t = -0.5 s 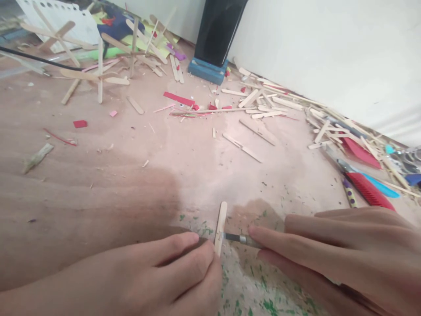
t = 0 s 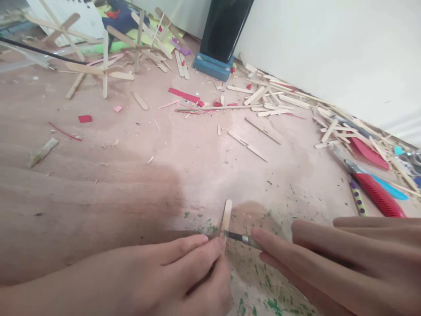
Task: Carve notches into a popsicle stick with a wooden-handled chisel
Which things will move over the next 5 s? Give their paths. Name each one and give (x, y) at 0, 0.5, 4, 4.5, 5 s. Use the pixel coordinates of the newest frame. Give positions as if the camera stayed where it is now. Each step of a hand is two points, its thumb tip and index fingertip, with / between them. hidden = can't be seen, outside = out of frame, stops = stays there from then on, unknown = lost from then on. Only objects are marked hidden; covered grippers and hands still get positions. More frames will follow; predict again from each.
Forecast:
wooden popsicle stick: (224, 232) (223, 231) (226, 244) (227, 238) (228, 238)
wooden-handled chisel: hidden (276, 248) (245, 254) (295, 251) (290, 253)
left hand: (196, 282)/(229, 273) (197, 277)/(223, 270) outside/(234, 255) outside/(238, 254) outside/(238, 253)

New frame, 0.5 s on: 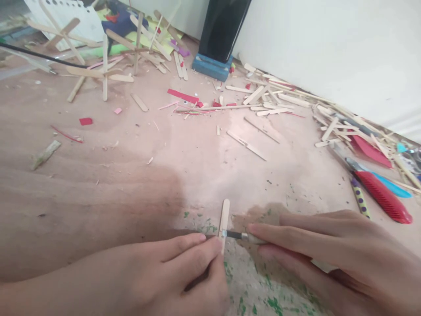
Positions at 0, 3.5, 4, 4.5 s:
wooden popsicle stick: (224, 231) (227, 243) (228, 238) (228, 237)
wooden-handled chisel: (276, 248) (244, 253) (294, 250) (289, 252)
left hand: (198, 276)/(224, 269) outside/(235, 254) outside/(239, 253) outside/(238, 252)
right hand: (258, 257)/(240, 235) (279, 274)/outside (276, 255)/(259, 256) (260, 264)/(246, 238)

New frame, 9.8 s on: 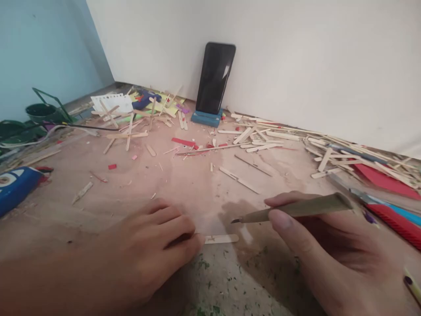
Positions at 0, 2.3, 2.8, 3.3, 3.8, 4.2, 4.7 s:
wooden popsicle stick: (213, 239) hidden hidden (207, 228) stops
wooden-handled chisel: (293, 209) (277, 218) (278, 237) (263, 243) (247, 237) (265, 246) (264, 228)
right hand: (268, 210)/(267, 209) (232, 234)/(237, 235) (237, 231)/(235, 221) (235, 240)/(219, 225) (224, 240)/(206, 236) (226, 243)/(213, 237) (233, 227)/(222, 219)

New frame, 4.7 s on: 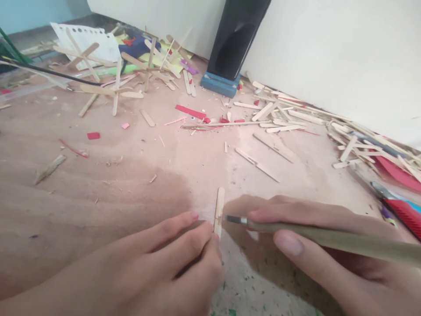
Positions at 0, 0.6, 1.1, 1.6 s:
wooden-handled chisel: (322, 238) (318, 245) (309, 225) (312, 226)
left hand: (202, 282)/(217, 259) (203, 278)/(220, 255) (207, 286)/(228, 263) (200, 277)/(220, 257)
right hand: (265, 227)/(251, 216) (251, 227)/(251, 209) (259, 234)/(242, 215) (258, 234)/(250, 217)

